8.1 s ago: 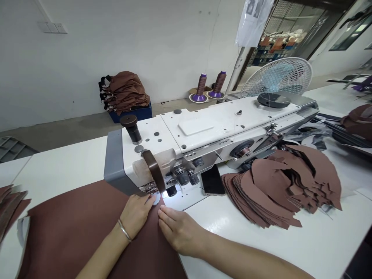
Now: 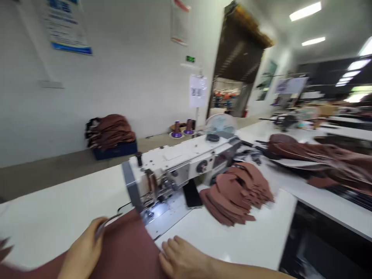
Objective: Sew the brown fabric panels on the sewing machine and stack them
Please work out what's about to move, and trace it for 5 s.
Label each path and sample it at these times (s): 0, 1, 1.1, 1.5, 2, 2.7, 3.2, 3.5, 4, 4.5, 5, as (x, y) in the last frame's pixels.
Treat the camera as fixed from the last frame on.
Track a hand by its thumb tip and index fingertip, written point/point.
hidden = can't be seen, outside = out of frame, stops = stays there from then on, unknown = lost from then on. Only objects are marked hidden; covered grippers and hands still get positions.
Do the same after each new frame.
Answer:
large brown fabric panel: (119, 252) (87, 278) (90, 277) (89, 275) (92, 273) (93, 268) (94, 268) (93, 268) (92, 267) (88, 264) (90, 249)
curved brown fabric strip with grey backing: (106, 222) (129, 241) (130, 241) (131, 240) (132, 238) (135, 236) (146, 222) (146, 222) (148, 219) stops
left hand: (100, 226)/(107, 218) (142, 238)/(149, 222) (142, 237)/(149, 222) (142, 236)/(151, 222) (143, 232)/(149, 223) (144, 229)/(151, 220) (142, 224)/(148, 222) (145, 224)/(149, 223) (147, 225)/(149, 229) (142, 229)/(148, 228) (149, 224)/(152, 227)
right hand: (161, 272)/(159, 259) (158, 258)/(151, 251) (158, 258)/(151, 250) (159, 257)/(152, 249) (158, 251)/(154, 244) (157, 244)/(153, 239) (158, 249)/(153, 240) (157, 247)/(152, 237) (157, 246)/(150, 238) (158, 248)/(154, 244) (153, 243)/(149, 238)

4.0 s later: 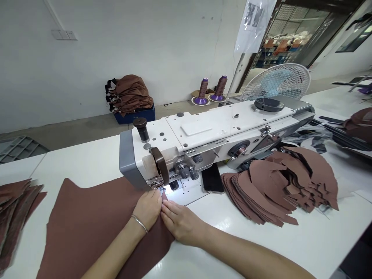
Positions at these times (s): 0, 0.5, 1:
large brown fabric panel: (102, 229) (98, 225) (99, 212)
right hand: (166, 222)/(160, 213) (167, 225)/(164, 219) (161, 220)/(158, 213)

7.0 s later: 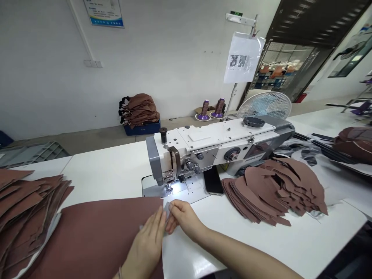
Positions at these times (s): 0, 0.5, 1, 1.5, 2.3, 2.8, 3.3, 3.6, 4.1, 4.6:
large brown fabric panel: (96, 240) (88, 251) (114, 236) (124, 223) (122, 224) (123, 222) (123, 215) (124, 213) (136, 191) (126, 200)
curved brown fabric strip with grey backing: (48, 234) (45, 232) (50, 250) (74, 228) (72, 230) (73, 229) hidden hidden hidden hidden
curved brown fabric strip with grey backing: (163, 214) (135, 219) (156, 207) (160, 207) (159, 207) (162, 208) (162, 204) (163, 201) (167, 197) (169, 193)
left hand: (157, 231)/(167, 214) (149, 214)/(152, 203) (160, 211)/(165, 199) (165, 206)/(171, 194) (165, 204)/(171, 193) (166, 209)/(171, 203) (166, 202)/(171, 196) (166, 200)/(171, 196) (156, 199)/(168, 195) (161, 194)/(169, 192)
right hand: (169, 201)/(163, 216) (148, 251)/(143, 236) (167, 227)/(163, 217) (173, 221)/(168, 213) (172, 220)/(167, 210) (174, 223)/(170, 216) (173, 214)/(169, 209) (174, 213)/(171, 210) (173, 210)/(175, 210) (174, 213)/(176, 214)

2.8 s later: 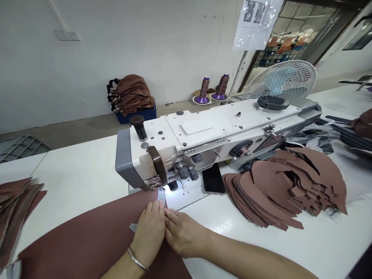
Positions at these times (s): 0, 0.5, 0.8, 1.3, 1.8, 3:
large brown fabric panel: (99, 240) (98, 231) (100, 228) (118, 197) (102, 212) (101, 219)
curved brown fabric strip with grey backing: (13, 270) hidden hidden hidden hidden (44, 221)
curved brown fabric strip with grey backing: (151, 213) (152, 208) (153, 205) (158, 200) (159, 196) (158, 195)
left hand: (157, 215)/(163, 205) (156, 206)/(164, 197) (156, 203)/(163, 196) (145, 202)/(160, 195) (149, 198)/(160, 194) (157, 197)/(158, 198)
right hand: (165, 235)/(160, 225) (164, 223)/(160, 215) (165, 222)/(162, 216) (164, 219)/(167, 216) (165, 222)/(168, 221) (164, 220)/(160, 212)

